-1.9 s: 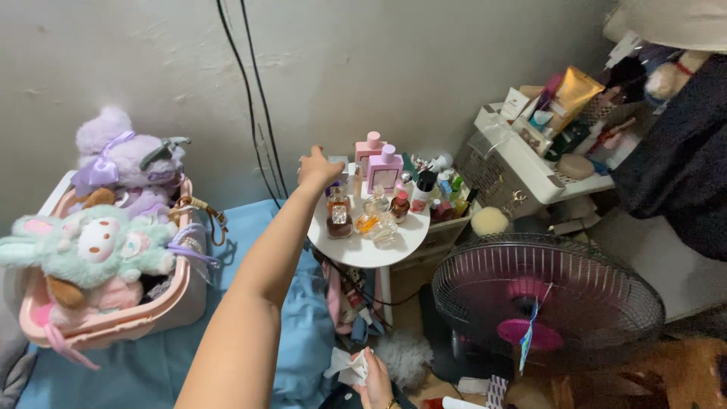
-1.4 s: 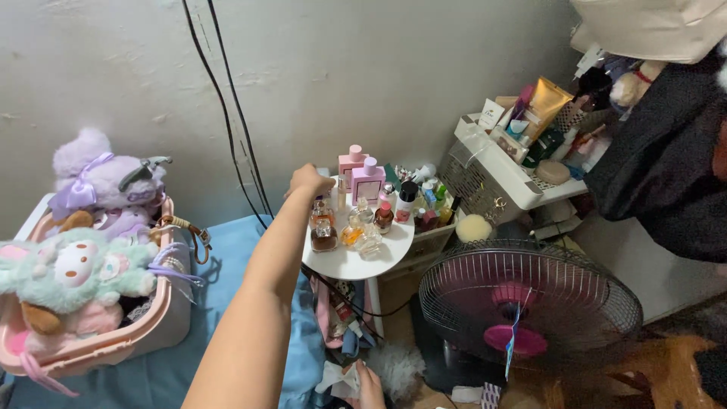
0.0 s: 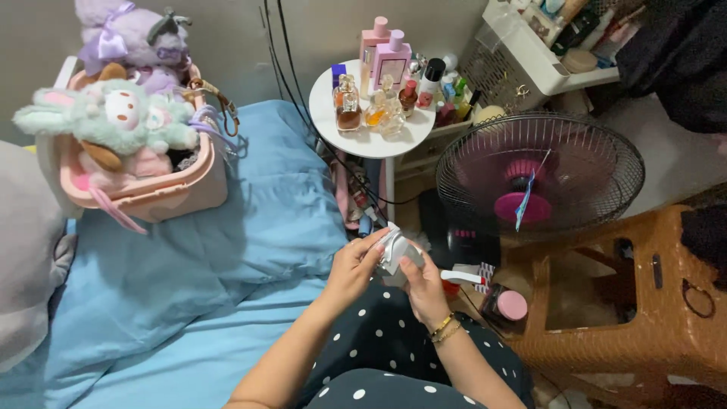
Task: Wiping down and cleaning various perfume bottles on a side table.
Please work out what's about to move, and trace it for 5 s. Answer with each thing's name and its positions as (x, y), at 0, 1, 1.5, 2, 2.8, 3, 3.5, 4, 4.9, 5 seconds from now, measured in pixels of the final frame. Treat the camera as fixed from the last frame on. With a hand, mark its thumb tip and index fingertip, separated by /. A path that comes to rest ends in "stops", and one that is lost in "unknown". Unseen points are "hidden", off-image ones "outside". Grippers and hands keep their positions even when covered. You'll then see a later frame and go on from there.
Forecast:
frosted glass perfume bottle: (407, 260) (439, 273) (435, 274) (444, 264) (436, 269) (442, 268) (449, 265) (460, 261) (316, 265) (316, 265)
square silver perfume cap: (391, 245) (302, 207) (352, 239) (395, 312) (373, 245) (373, 258) (390, 261) (385, 248) (373, 259) (357, 259)
white cleaning wipe: (394, 232) (406, 250) (415, 240) (416, 238) (434, 232) (434, 228) (506, 401) (418, 201) (396, 240) (405, 228)
left hand: (381, 246)/(386, 230) (269, 198)/(306, 183) (322, 215)/(376, 221) (388, 268)/(420, 265) (337, 240)/(378, 204) (344, 242)/(344, 224) (383, 260)/(378, 248) (365, 250)/(365, 224) (391, 263)/(382, 233) (371, 262)/(363, 237)
right hand: (405, 259)/(401, 242) (458, 262)/(432, 256) (456, 265)/(435, 245) (454, 266)/(437, 252) (444, 269)/(443, 244) (459, 265)/(452, 241) outside/(520, 394) (510, 262)/(460, 225) (410, 247)/(404, 238) (422, 234)/(414, 227)

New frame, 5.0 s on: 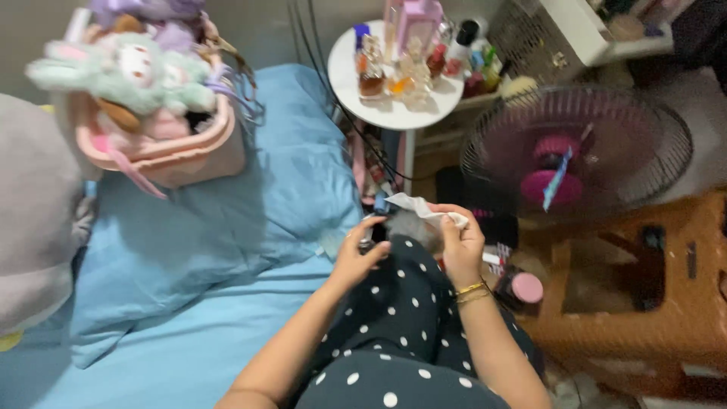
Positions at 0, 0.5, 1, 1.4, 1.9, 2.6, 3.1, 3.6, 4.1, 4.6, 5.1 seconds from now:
frosted glass perfume bottle: (333, 243) (333, 243) hidden hidden hidden (415, 265) (431, 232) (426, 247) (421, 242) (471, 226) (482, 228)
square silver perfume cap: (371, 237) (333, 235) (343, 256) (356, 237) (342, 234) (378, 222) (373, 201) (367, 209) (376, 210) (396, 215) (404, 226)
white cleaning wipe: (423, 209) (378, 239) (376, 240) (417, 220) (411, 228) (408, 219) (423, 233) (421, 263) (415, 246) (451, 217) (442, 211)
left hand: (385, 242)/(378, 216) (347, 246)/(327, 228) (356, 270)/(338, 247) (367, 246)/(350, 228) (358, 244)/(336, 227) (376, 214)/(411, 219) (342, 207)/(388, 212) (338, 206)/(395, 209) (355, 208)/(399, 207) (385, 223)/(397, 209) (406, 217)/(392, 206)
right hand: (440, 217)/(432, 209) (382, 239)/(381, 234) (380, 239)/(378, 236) (423, 223)/(419, 215) (420, 233)/(417, 226) (410, 245)/(407, 216) (399, 267)/(416, 236) (389, 282)/(421, 250) (378, 279)/(416, 236) (420, 260)/(454, 220) (420, 263)/(455, 219)

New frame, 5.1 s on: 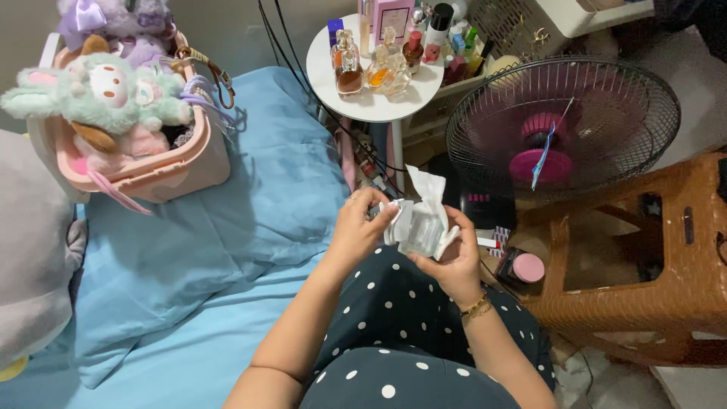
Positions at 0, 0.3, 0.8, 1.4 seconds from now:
frosted glass perfume bottle: (424, 231) (432, 230) (428, 242) (454, 247)
square silver perfume cap: (394, 220) (400, 212) (403, 225) (423, 241)
white cleaning wipe: (431, 202) (448, 198) (444, 214) (457, 210)
left hand: (395, 211)/(380, 201) (399, 226)/(395, 195) (400, 227)/(401, 208) (406, 269)/(426, 233)
right hand: (413, 257)/(444, 209) (420, 253)/(453, 208) (412, 266)/(452, 223) (484, 241)/(465, 216)

